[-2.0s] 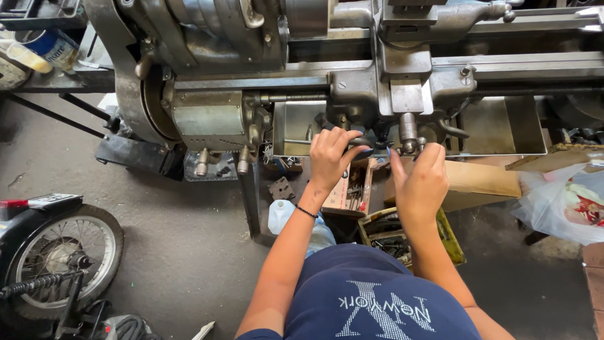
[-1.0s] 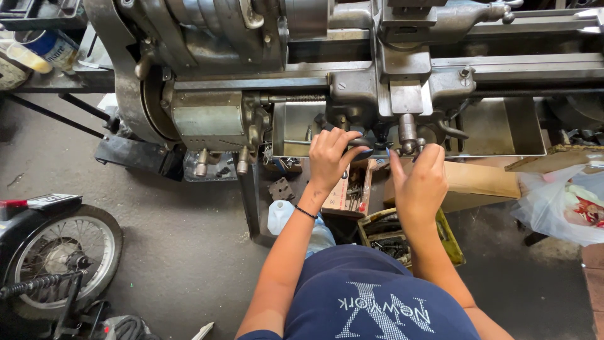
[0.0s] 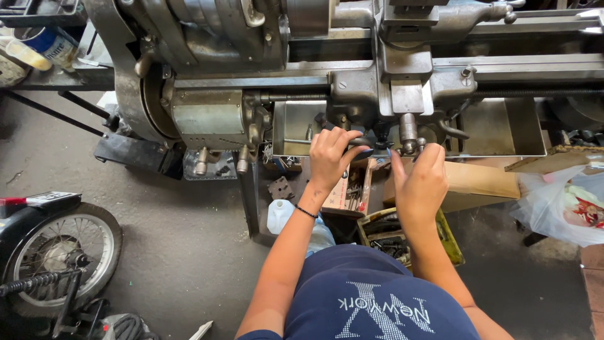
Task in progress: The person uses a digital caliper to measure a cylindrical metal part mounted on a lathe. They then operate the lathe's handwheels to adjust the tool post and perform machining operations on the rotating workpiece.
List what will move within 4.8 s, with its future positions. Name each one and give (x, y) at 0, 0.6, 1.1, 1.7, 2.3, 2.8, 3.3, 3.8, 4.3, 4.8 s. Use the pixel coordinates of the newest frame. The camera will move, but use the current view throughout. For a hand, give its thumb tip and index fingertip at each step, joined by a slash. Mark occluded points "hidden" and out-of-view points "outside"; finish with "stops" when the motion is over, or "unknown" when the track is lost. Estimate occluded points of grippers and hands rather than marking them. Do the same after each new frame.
right hand: (394, 154)/(422, 154) (414, 146)/(422, 153) (419, 145)/(422, 151) (419, 144)/(422, 154) (419, 143)/(421, 155) (421, 142)/(424, 155) (426, 149)/(426, 157) (427, 148)/(425, 158) (397, 148)/(424, 149) (396, 150)/(423, 150)

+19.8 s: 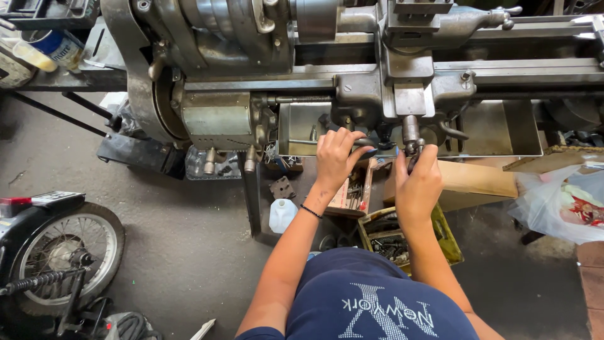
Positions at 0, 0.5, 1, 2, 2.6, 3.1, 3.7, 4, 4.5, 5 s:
right hand: (400, 154)/(418, 158) (400, 154)/(418, 157) (400, 154)/(417, 158) (396, 152)/(407, 140) (405, 154)/(407, 149) (396, 156)/(411, 149) (402, 154)/(408, 157) stops

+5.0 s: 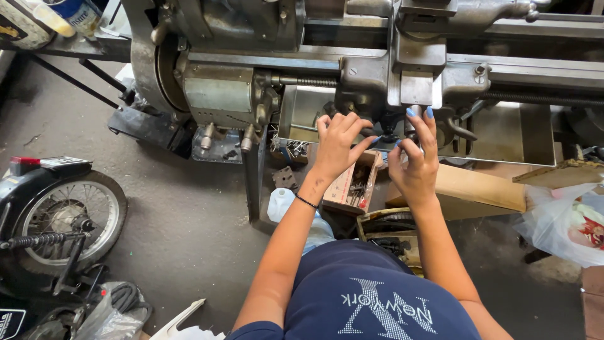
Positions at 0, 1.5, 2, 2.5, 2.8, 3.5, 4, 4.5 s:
left hand: (375, 139)/(371, 127) (375, 138)/(371, 127) (376, 138)/(371, 127) (359, 136)/(351, 115) (355, 130)/(348, 122) (363, 131)/(353, 125) stops

